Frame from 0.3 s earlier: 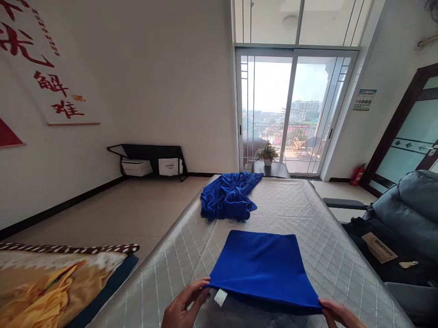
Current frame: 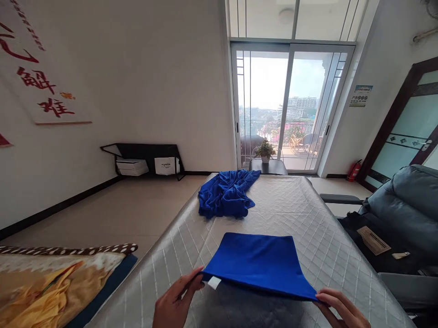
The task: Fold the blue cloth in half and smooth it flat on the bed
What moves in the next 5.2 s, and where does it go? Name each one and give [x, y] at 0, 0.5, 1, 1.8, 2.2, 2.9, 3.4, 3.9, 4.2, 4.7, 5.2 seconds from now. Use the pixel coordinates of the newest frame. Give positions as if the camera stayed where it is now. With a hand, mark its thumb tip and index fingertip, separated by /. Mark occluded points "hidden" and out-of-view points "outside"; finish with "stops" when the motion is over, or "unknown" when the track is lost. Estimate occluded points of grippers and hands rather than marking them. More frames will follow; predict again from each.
square blue cloth with white tag: [259, 261] [254, 283] [257, 217] [254, 249] [253, 254] stops
left hand: [201, 278]/[204, 270] [183, 249]/[186, 244] [195, 210]/[197, 206] [213, 275]/[212, 280] [208, 283]/[208, 286] [262, 281]/[265, 268] [250, 278]/[246, 256] [225, 286]/[214, 265] [224, 282]/[212, 264] [287, 253]/[283, 237] [241, 248]/[233, 234]

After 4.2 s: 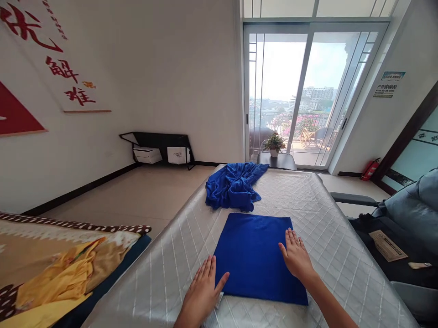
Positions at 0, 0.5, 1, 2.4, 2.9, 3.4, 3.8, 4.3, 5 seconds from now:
left hand: [227, 275]/[216, 256] [293, 254]/[290, 237] [246, 243]/[238, 228] [289, 232]/[286, 221] [246, 223]/[239, 214] [245, 222]/[236, 213] [290, 231]/[285, 220] [267, 227]/[262, 217] [240, 224]/[232, 215]
right hand: [281, 247]/[287, 233] [286, 249]/[285, 235] [282, 244]/[287, 233] [284, 232]/[283, 220] [281, 228]/[284, 218] [281, 228]/[285, 219] [283, 232]/[284, 220] [281, 228]/[287, 219] [280, 228]/[286, 219]

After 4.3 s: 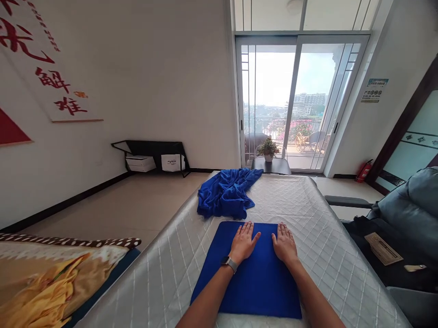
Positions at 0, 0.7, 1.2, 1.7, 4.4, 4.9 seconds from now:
left hand: [259, 235]/[254, 224] [231, 233]/[224, 223] [229, 231]/[223, 223] [228, 231]/[223, 222] [228, 226]/[227, 216] [226, 229]/[223, 221]

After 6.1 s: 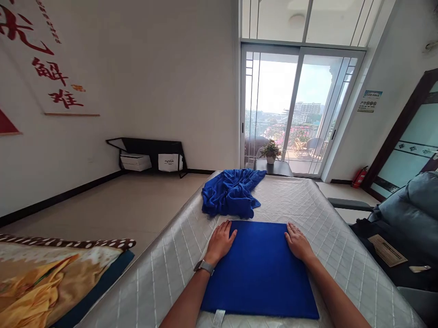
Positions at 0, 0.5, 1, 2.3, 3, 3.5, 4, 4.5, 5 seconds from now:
left hand: [236, 232]/[233, 223] [238, 232]/[234, 223] [238, 232]/[234, 223] [290, 237]/[285, 227] [244, 234]/[237, 223] stops
right hand: [286, 235]/[288, 226] [286, 236]/[288, 226] [286, 237]/[288, 227] [290, 240]/[289, 228] [286, 237]/[288, 227] [284, 236]/[287, 226] [282, 240]/[287, 229] [283, 245]/[287, 234] [286, 249]/[290, 236]

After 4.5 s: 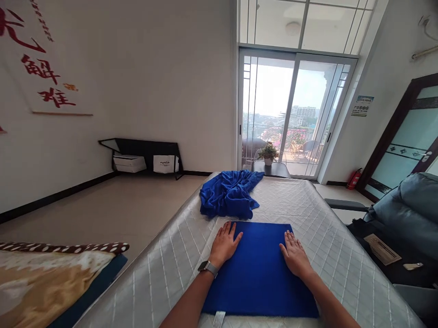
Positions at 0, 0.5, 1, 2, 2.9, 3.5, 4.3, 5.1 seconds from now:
left hand: [241, 234]/[235, 224] [243, 234]/[237, 224] [299, 256]/[295, 239] [241, 241]/[232, 229] stops
right hand: [282, 244]/[286, 233] [285, 247]/[289, 235] [290, 251]/[288, 237] [284, 247]/[288, 235] stops

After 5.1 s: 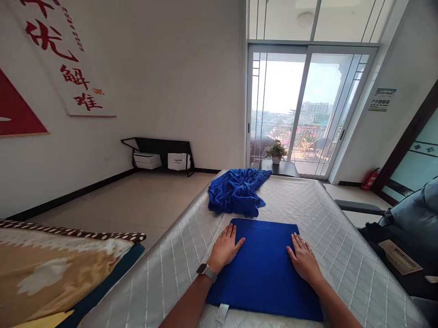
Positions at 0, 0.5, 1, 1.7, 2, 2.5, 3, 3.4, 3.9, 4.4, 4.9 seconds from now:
left hand: [244, 239]/[235, 227] [244, 240]/[235, 227] [243, 240]/[235, 227] [243, 241]/[235, 228] [247, 241]/[237, 228] [303, 244]/[298, 232] [255, 232]/[249, 222] [244, 231]/[237, 221] [243, 232]/[237, 222] [257, 237]/[251, 226] [285, 267]/[278, 247]

